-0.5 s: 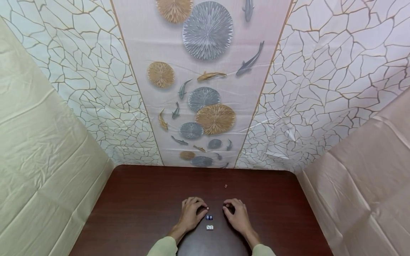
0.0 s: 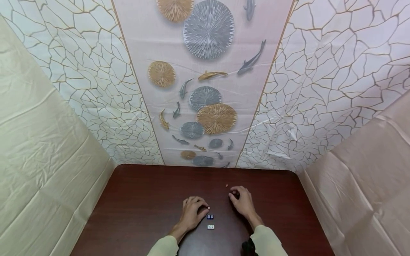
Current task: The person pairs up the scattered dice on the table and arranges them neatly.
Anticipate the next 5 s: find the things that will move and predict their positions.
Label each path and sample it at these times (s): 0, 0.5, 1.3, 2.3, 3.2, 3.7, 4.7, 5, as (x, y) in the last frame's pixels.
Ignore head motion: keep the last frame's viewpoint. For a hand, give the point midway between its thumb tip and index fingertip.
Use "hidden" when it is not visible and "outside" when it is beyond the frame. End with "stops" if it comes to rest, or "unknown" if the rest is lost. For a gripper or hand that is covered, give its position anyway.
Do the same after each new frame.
small red die: (227, 186) (227, 186) (227, 185) (222, 195) (212, 208) stops
right hand: (233, 191) (232, 186) (231, 185) (226, 194) (217, 205) stops

